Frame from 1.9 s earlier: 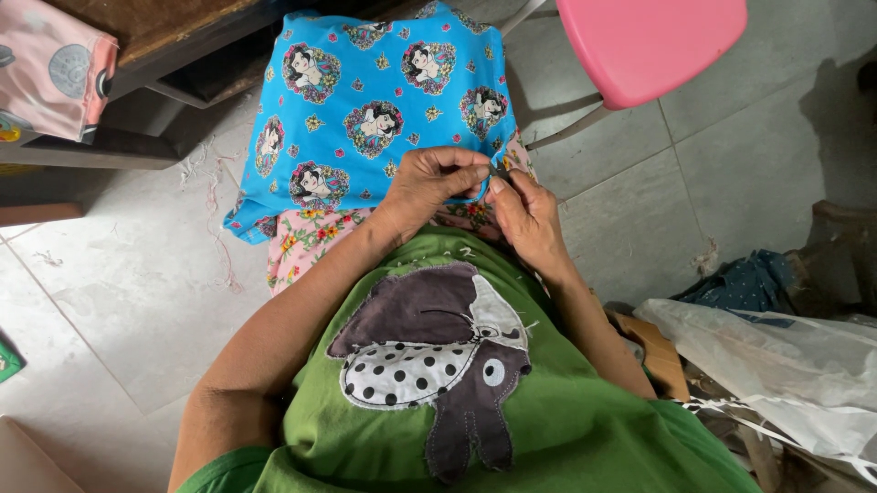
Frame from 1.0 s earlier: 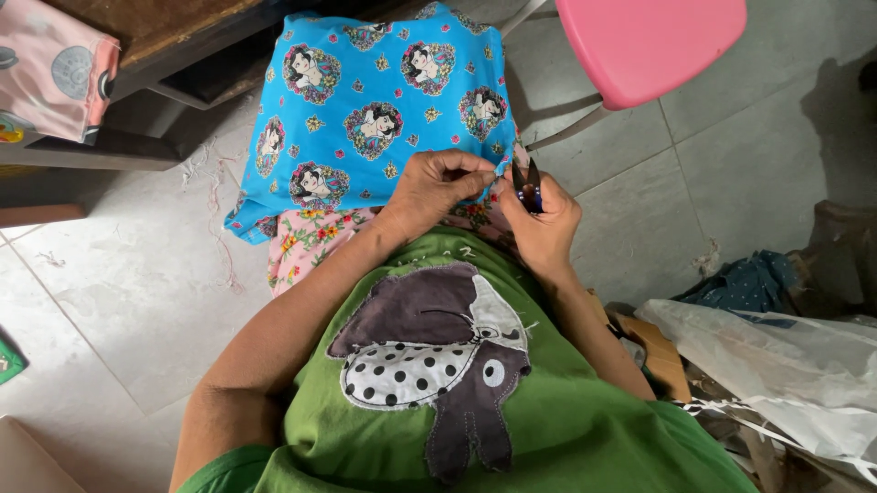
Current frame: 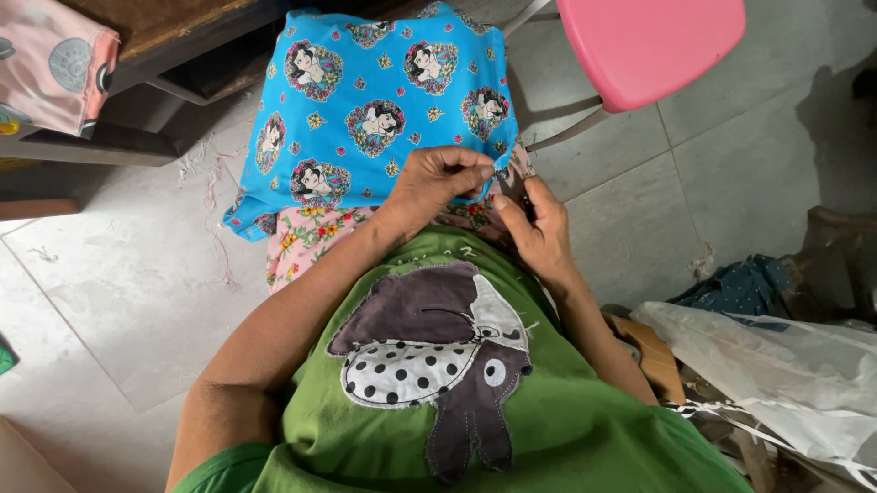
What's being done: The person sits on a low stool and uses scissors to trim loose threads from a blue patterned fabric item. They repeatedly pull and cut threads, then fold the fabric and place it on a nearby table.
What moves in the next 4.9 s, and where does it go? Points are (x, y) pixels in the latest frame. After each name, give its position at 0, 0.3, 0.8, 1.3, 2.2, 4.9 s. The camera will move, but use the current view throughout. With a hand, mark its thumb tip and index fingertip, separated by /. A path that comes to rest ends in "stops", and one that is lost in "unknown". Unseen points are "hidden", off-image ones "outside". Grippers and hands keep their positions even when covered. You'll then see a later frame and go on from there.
dark thread snips: (515, 192) (508, 189) (507, 187) (505, 187) (602, 107) (664, 44)
blue princess-print shirt: (377, 118) (377, 118) (377, 119) (378, 119) (414, 99) (493, 153)
left hand: (490, 171)/(492, 163) (489, 174)/(492, 165) (489, 174)/(492, 165) (489, 175)/(491, 166) (328, 168)/(328, 129) unknown
right hand: (499, 199)/(509, 204) (494, 201)/(501, 214) (493, 195)/(503, 214) (494, 196)/(503, 216) (570, 109)/(580, 108) outside

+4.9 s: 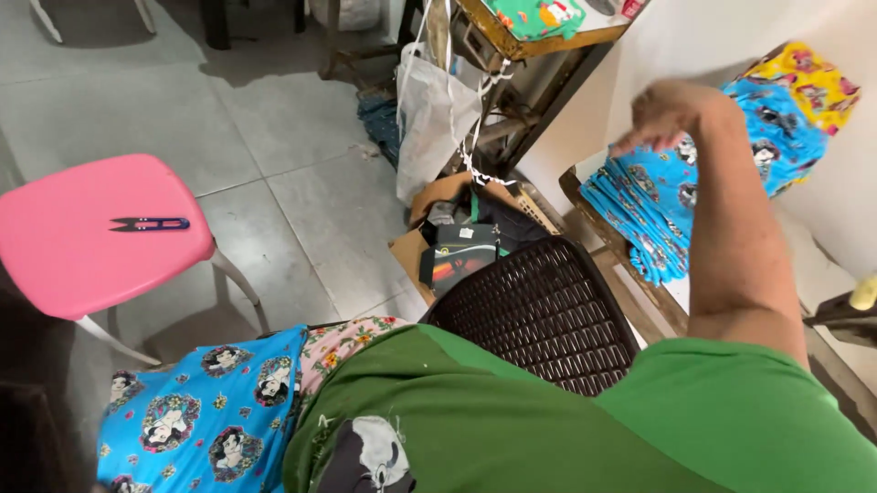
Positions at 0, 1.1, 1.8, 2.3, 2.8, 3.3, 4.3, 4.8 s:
blue princess-print shirt: (199, 418) (184, 442) outside stops
blue princess-print shorts: (761, 130) hidden outside outside outside outside (166, 492) (167, 484)

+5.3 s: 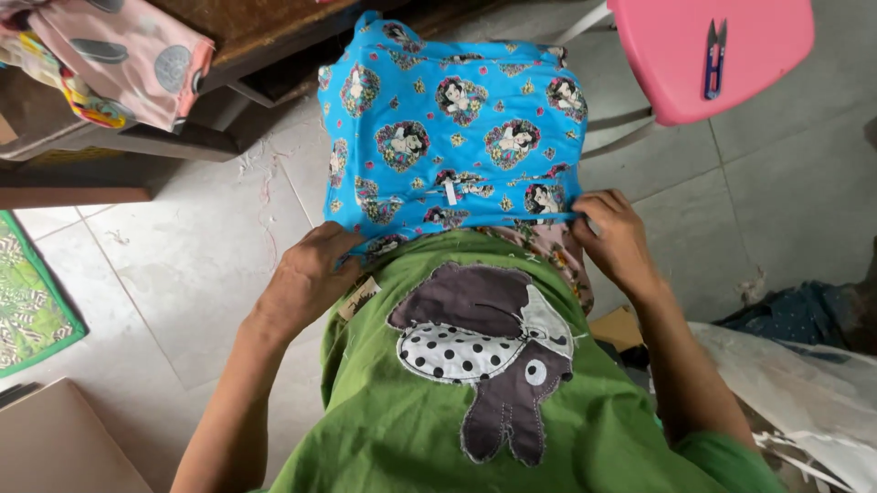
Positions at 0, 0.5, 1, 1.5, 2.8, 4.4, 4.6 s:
blue princess-print shirt: (452, 208) (453, 181) (448, 148) (439, 209) (446, 201) (450, 110) (452, 107)
left hand: (356, 259)/(365, 241) (325, 188)/(338, 181) (321, 148)/(322, 154) (314, 175)/(328, 167) (349, 257)/(340, 241) (301, 13)/(321, 37) outside/(322, 33)
right hand: (579, 216)/(572, 212) (622, 175)/(622, 161) (590, 156)/(598, 148) (603, 149)/(600, 138) (577, 212)/(572, 208) (586, 51)/(580, 53) (537, 11)/(544, 24)

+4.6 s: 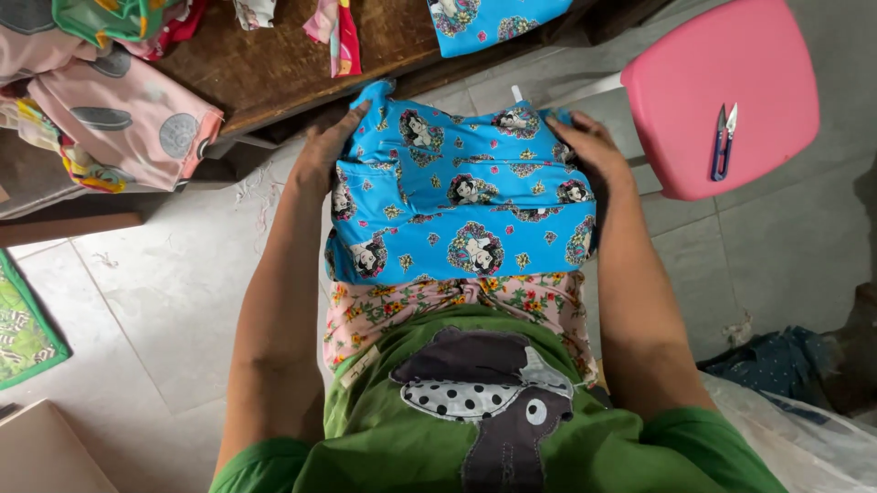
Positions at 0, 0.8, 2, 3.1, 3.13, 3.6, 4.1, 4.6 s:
blue princess-print shirt: (462, 199) (444, 235) (408, 263) (410, 212) (421, 202) (540, 202) (552, 206) (568, 207)
left hand: (358, 106)/(334, 123) (303, 244)/(327, 258) (437, 282)/(432, 222) (356, 283)/(351, 250) (369, 290)/(373, 251) (467, 238)/(468, 224) (518, 174)/(518, 181) (529, 165)/(527, 172)
right hand: (552, 115)/(557, 119) (600, 209)/(598, 188) (499, 246)/(516, 212) (436, 242)/(448, 217) (460, 235)/(468, 215) (526, 309)/(517, 285) (619, 165)/(617, 169) (669, 163)/(661, 175)

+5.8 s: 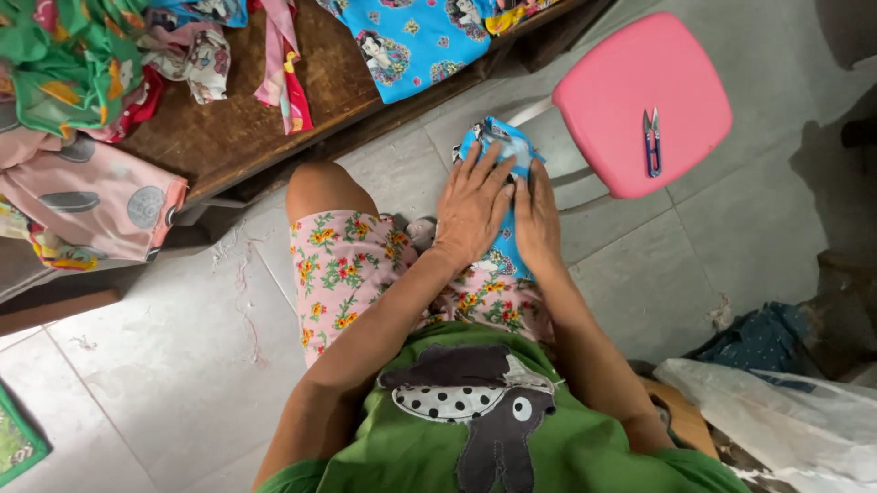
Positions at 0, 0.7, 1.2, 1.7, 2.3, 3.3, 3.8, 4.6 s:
blue princess-print shirt: (502, 192) (456, 143) outside outside outside outside stops
stack of blue princess-print garments: (418, 41) (418, 41) (418, 41) hidden hidden (386, 18) (383, 15) (378, 7)
left hand: (506, 191)/(508, 160) (432, 147)/(425, 143) (366, 2)/outside (371, 3)/outside outside outside outside outside
right hand: (521, 184)/(535, 166) (498, 139)/(522, 154) outside (446, 8)/outside (451, 38)/(476, 56) outside outside outside

